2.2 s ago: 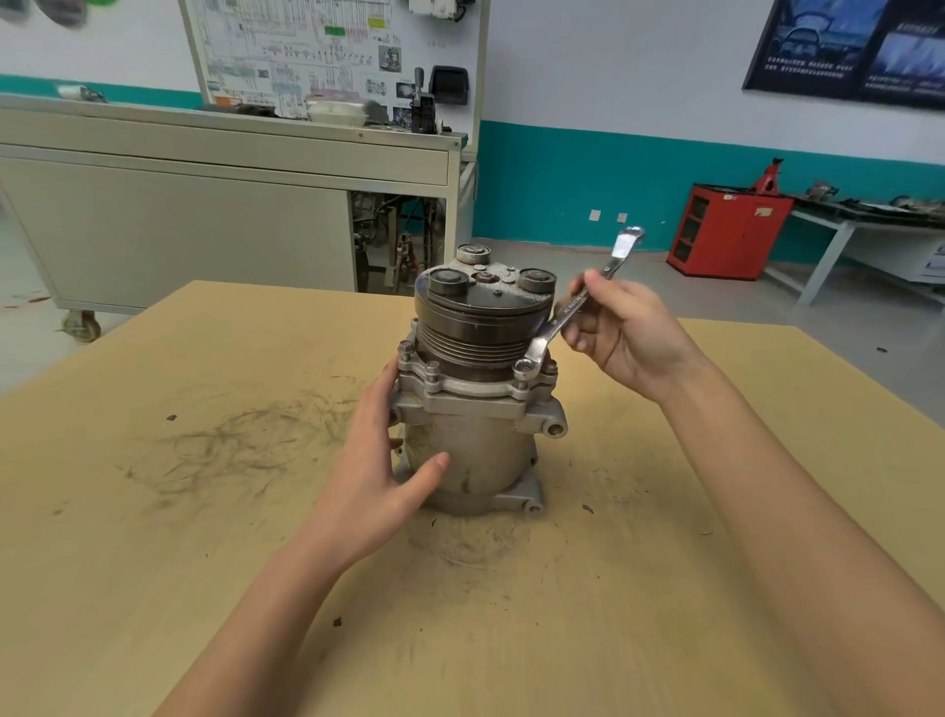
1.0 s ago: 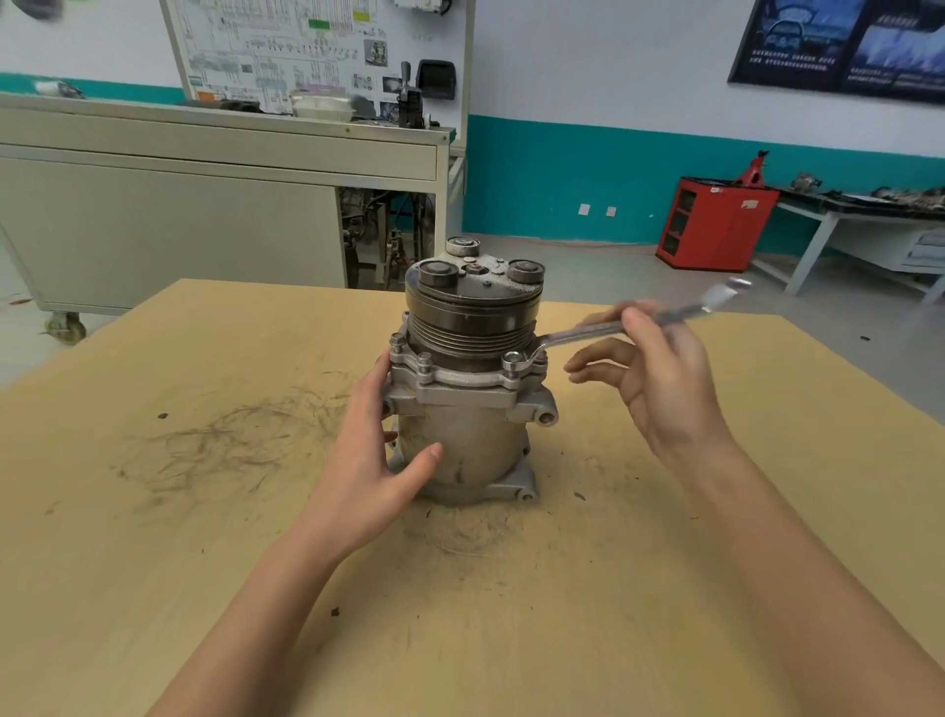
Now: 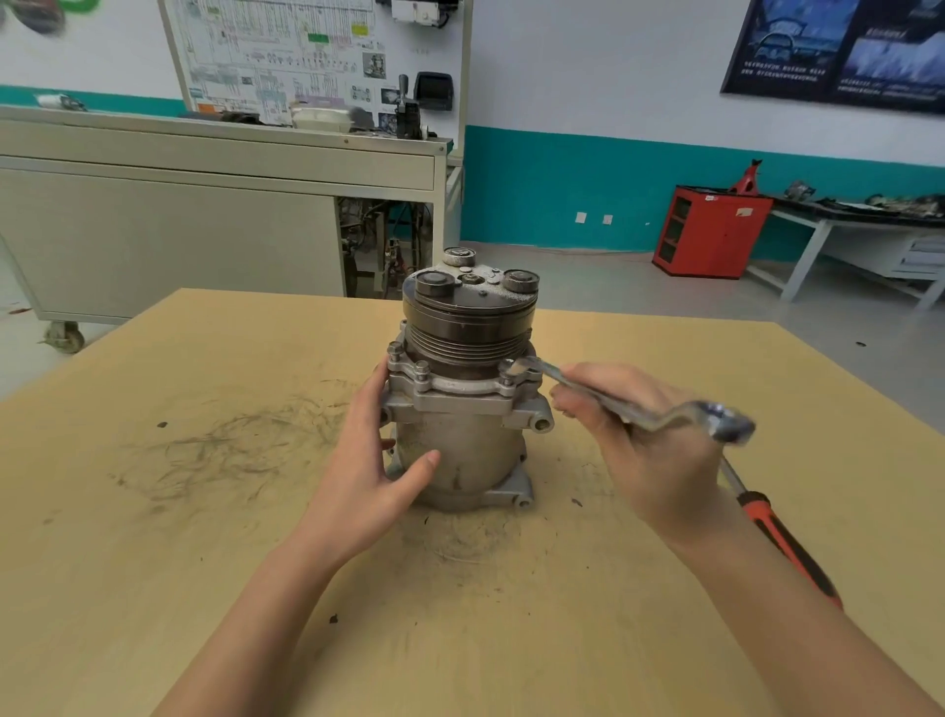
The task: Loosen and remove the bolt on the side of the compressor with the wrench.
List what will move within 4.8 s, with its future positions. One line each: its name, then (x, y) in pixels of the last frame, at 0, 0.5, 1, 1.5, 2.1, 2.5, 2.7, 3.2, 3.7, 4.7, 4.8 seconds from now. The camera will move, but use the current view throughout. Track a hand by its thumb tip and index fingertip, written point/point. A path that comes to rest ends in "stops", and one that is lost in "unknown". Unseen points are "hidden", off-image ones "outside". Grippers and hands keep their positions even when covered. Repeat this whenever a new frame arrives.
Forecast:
silver offset ring wrench: (617, 405) (599, 328) (606, 272) (582, 436) (548, 314) (638, 302) (612, 397) (639, 384) (560, 311) (576, 313) (547, 316)
right hand: (571, 379)/(558, 364) (601, 312)/(582, 330) (623, 249)/(587, 271) (550, 422)/(554, 392) (549, 298)/(539, 305) (622, 281)/(599, 295) (570, 376)/(544, 365) (615, 361)/(590, 366) (566, 288)/(550, 303) (580, 295)/(565, 316) (550, 296)/(536, 323)

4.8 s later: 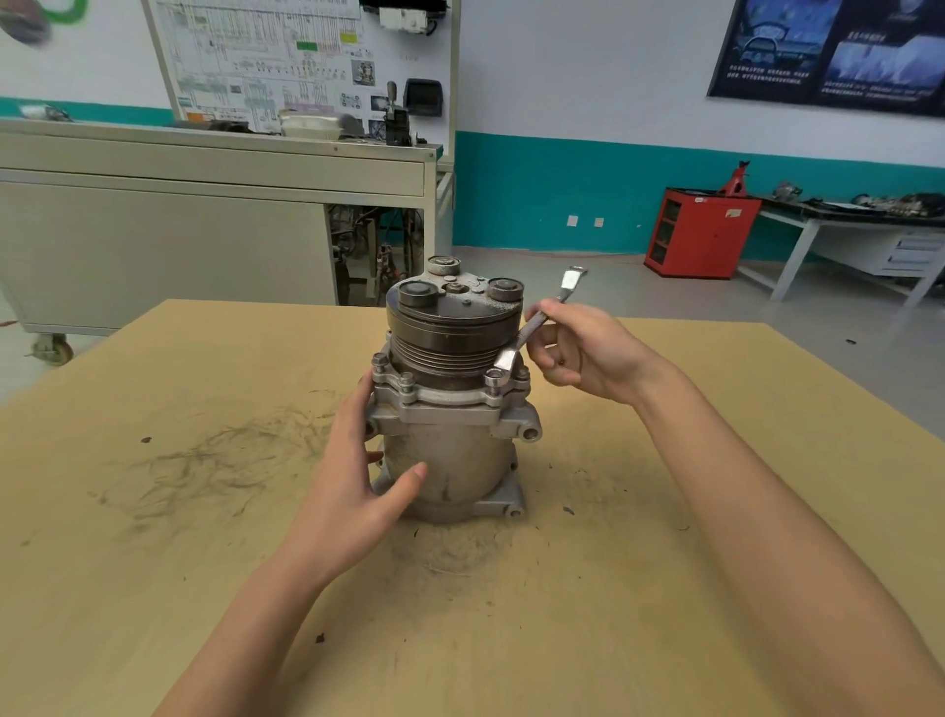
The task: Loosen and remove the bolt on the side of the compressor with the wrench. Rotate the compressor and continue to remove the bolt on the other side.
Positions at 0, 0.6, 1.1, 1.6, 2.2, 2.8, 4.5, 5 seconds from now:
silver offset ring wrench: (534, 324) (611, 274) (535, 368) (658, 449) (682, 338) (644, 378) (572, 309) (552, 380)
small dark hex bolt: (495, 381) (494, 384) (498, 378) (635, 491) stops
small dark hex bolt: (523, 374) (523, 374) (523, 374) (523, 374) (523, 374) (523, 374) (523, 374) (495, 387)
left hand: (427, 461)/(372, 365) (426, 462)/(375, 364) (427, 463)/(372, 365) (424, 461)/(371, 369) (440, 394)/(371, 333) (381, 349)/(400, 344) (437, 405)/(361, 318) unknown
right hand: (537, 303)/(524, 331) (580, 288)/(567, 327) (490, 359)/(495, 354) (623, 475)/(646, 482) (691, 313)/(654, 339) (618, 351)/(588, 357) (587, 276)/(549, 310) unknown

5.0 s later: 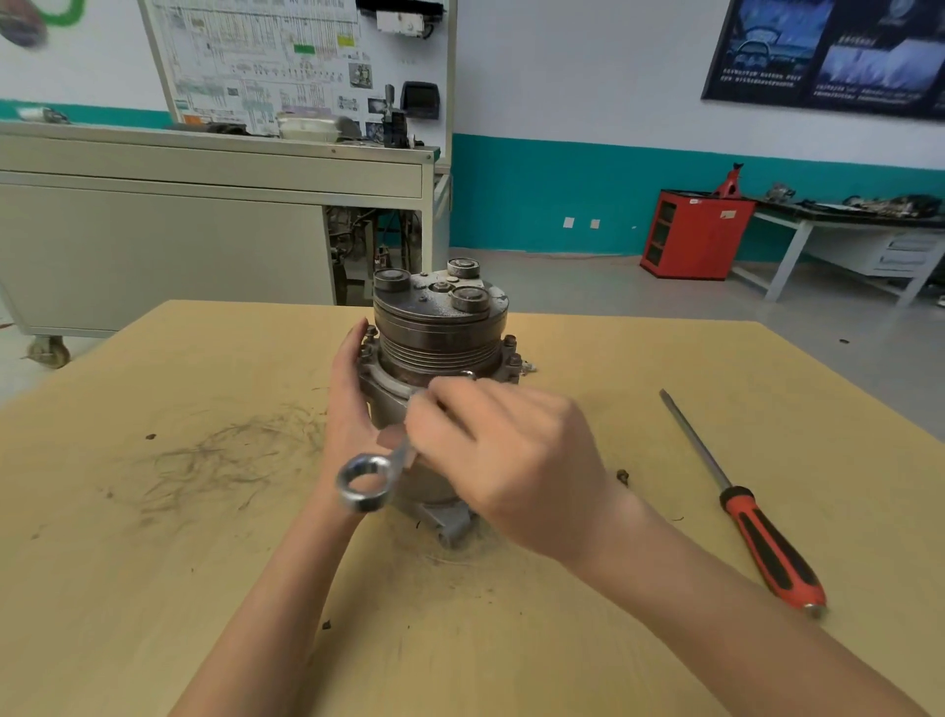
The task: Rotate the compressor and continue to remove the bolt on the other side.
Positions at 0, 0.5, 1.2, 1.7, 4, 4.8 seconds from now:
silver offset ring wrench: (550, 370) (525, 459) (608, 277) (363, 442) (554, 344) (404, 416)
gray metal compressor with pulley: (440, 397) (440, 398) (440, 399) (440, 373) (440, 398) (435, 380)
small dark hex bolt: (496, 379) (462, 394) (464, 391) hidden (461, 389) hidden

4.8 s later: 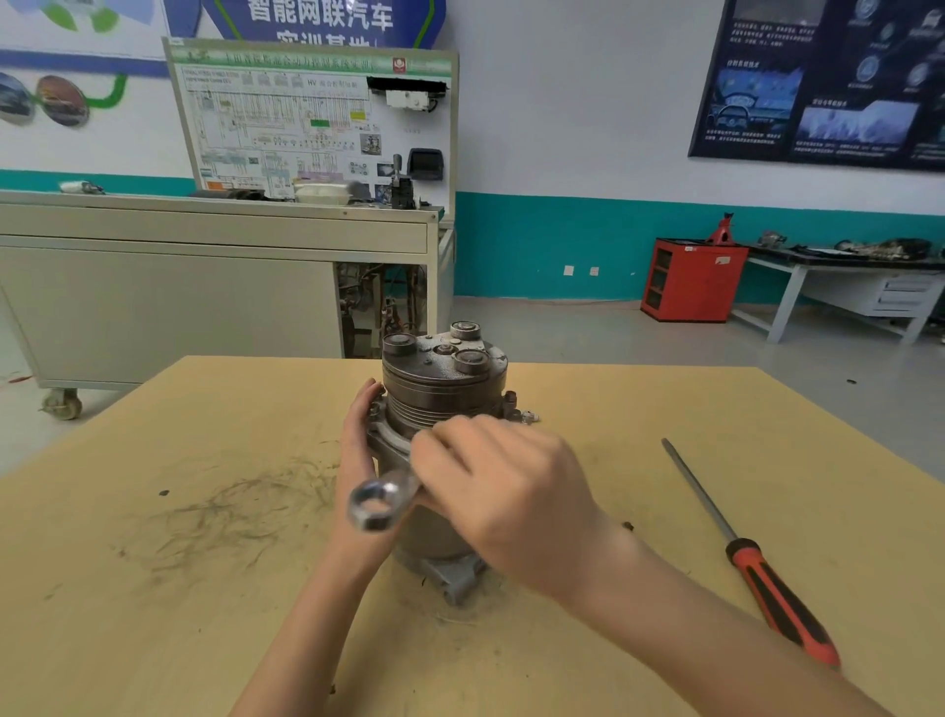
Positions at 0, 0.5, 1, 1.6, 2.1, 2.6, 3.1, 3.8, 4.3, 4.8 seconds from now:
silver offset ring wrench: (411, 476) (499, 433) (565, 401) (549, 372) (349, 495) (567, 483) (542, 378) (368, 473) (567, 405) (581, 351)

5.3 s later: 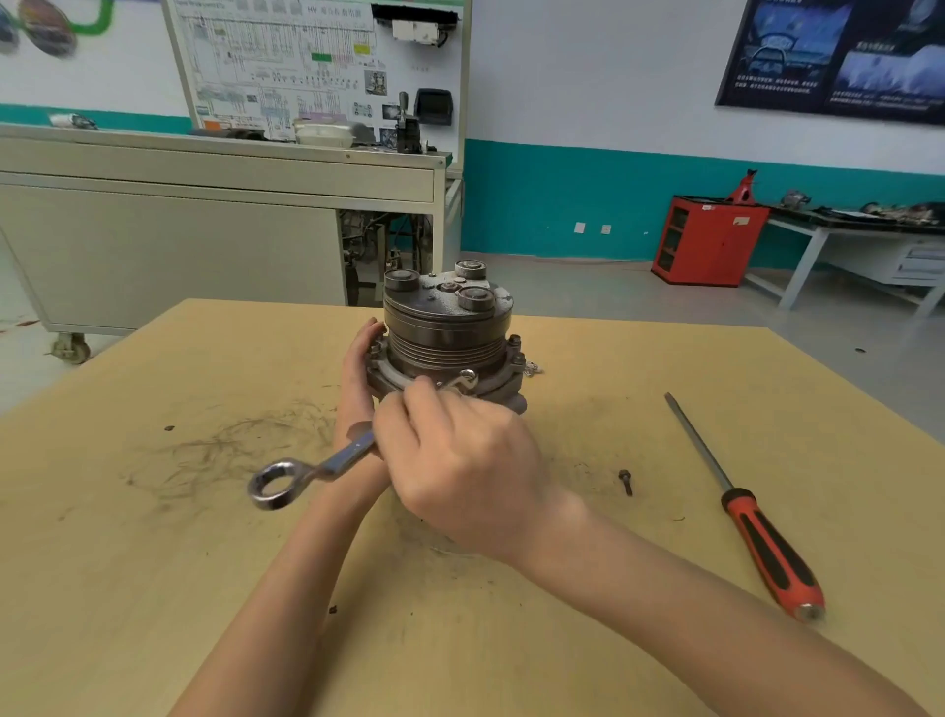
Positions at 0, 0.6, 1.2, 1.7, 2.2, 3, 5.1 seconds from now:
silver offset ring wrench: (360, 445) (580, 316) (504, 362) (504, 364) (519, 351) (676, 434) hidden
gray metal compressor with pulley: (446, 375) (446, 393) (444, 396) (444, 396) (443, 395) (446, 395) hidden
small dark hex bolt: (468, 381) (471, 386) (470, 386) (470, 384) (476, 376) (636, 455) (635, 479)
left hand: (413, 369)/(390, 327) (446, 395)/(385, 319) (445, 394)/(384, 319) (445, 392)/(383, 319) (445, 393)/(383, 319) (456, 396)/(389, 321) unknown
right hand: (402, 395)/(407, 401) (597, 291)/(569, 311) (461, 380)/(471, 375) (462, 380)/(465, 378) (472, 361)/(475, 359) (634, 438)/(636, 445) unknown

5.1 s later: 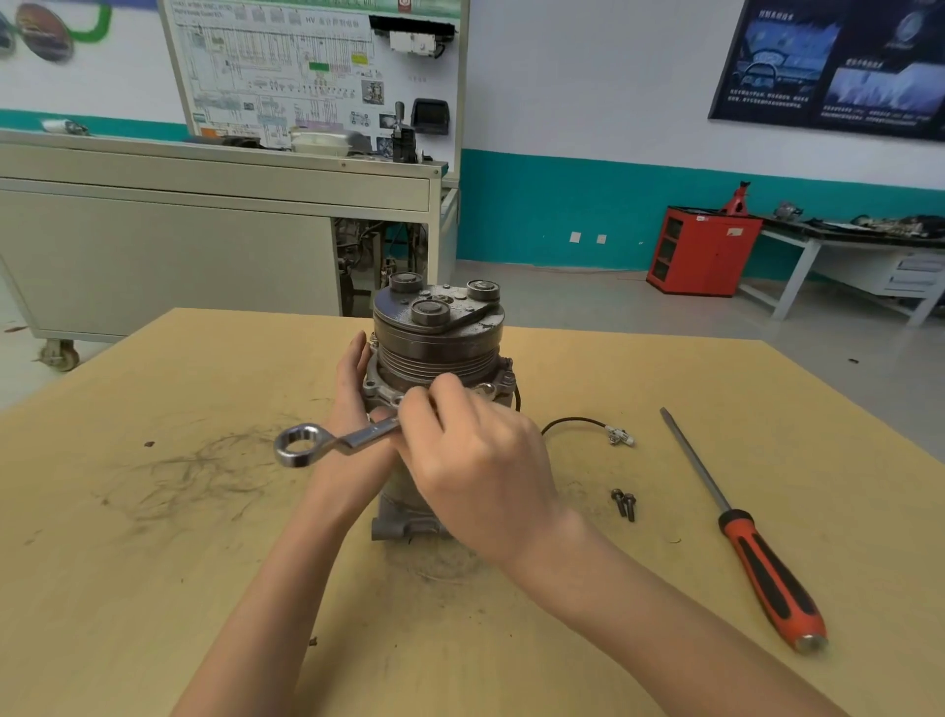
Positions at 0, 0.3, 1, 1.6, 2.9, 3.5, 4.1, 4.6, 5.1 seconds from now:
silver offset ring wrench: hidden (483, 468) (574, 336) (417, 465) (488, 338) (523, 453) (552, 351) (497, 338) (413, 437)

